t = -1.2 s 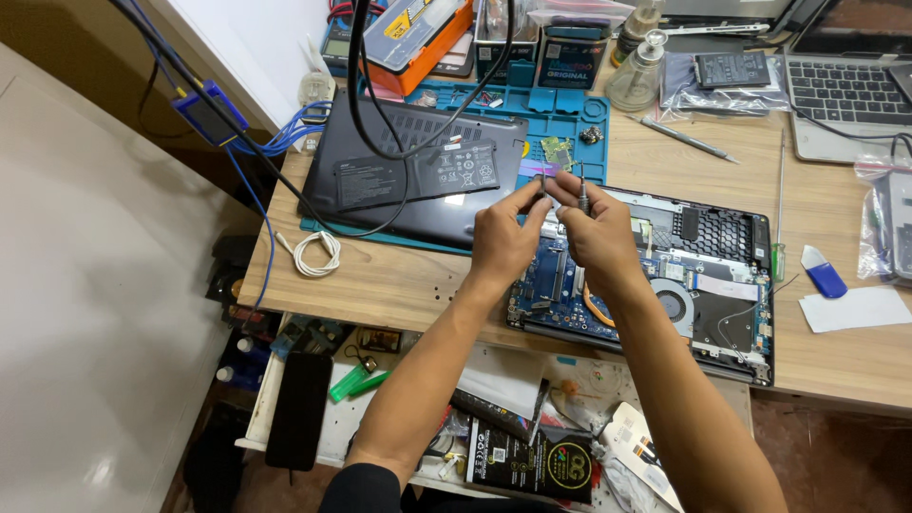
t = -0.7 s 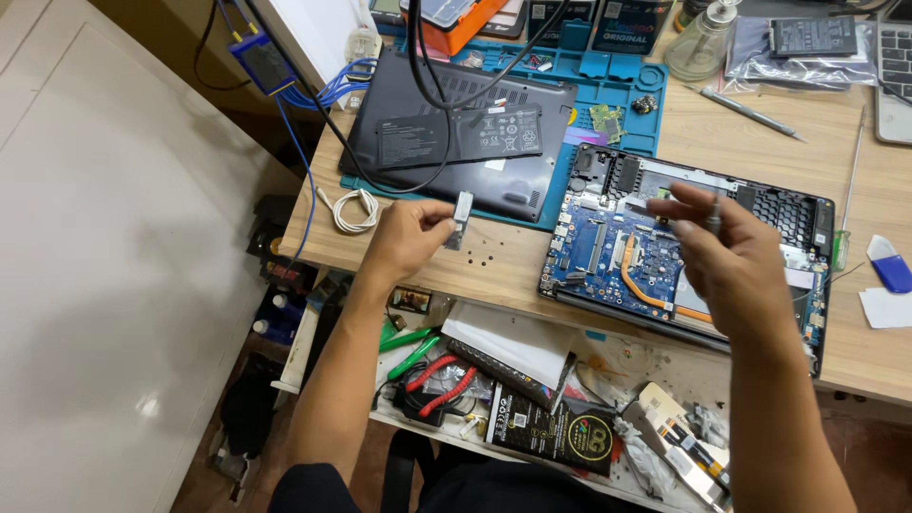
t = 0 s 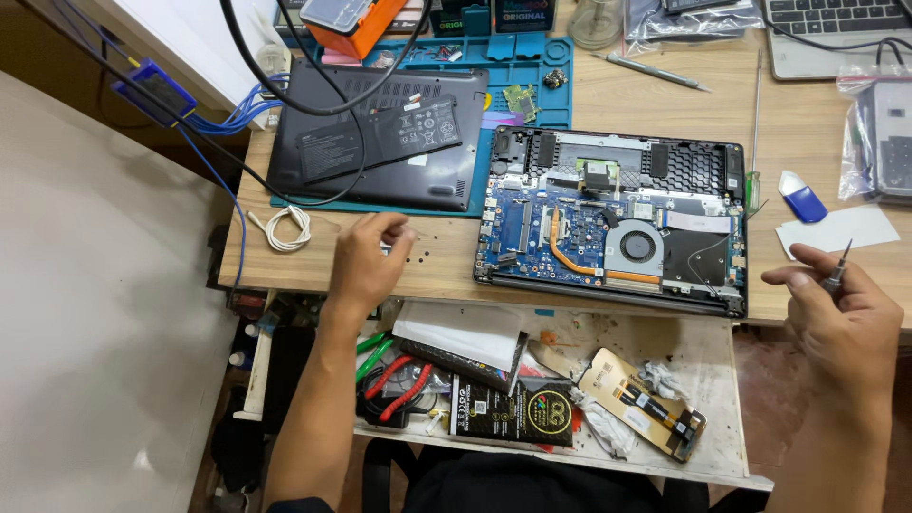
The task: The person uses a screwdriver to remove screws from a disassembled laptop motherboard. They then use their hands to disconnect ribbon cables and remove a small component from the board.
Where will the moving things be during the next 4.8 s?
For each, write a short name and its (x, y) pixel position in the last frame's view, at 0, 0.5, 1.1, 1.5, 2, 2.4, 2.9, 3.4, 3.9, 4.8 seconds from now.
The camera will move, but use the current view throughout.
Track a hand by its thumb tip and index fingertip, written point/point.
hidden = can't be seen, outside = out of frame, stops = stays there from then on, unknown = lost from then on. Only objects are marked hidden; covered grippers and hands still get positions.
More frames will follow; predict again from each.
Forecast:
small precision screwdriver: (836, 274) (812, 296) (819, 295) (818, 296) (819, 296) (820, 297) (819, 299) (805, 299) stops
left hand: (415, 242)/(411, 231) (534, 247)/(504, 185) (486, 182)/(498, 168) (489, 183)/(501, 179) (491, 182)/(497, 171) (499, 180)/(496, 178) (490, 180)/(482, 194) (478, 174)/(487, 179) (485, 181)/(487, 184) (492, 186)/(492, 197)
right hand: (795, 283)/(794, 256) (777, 302)/(775, 280) (776, 295)/(775, 279) (773, 294)/(771, 279) stops

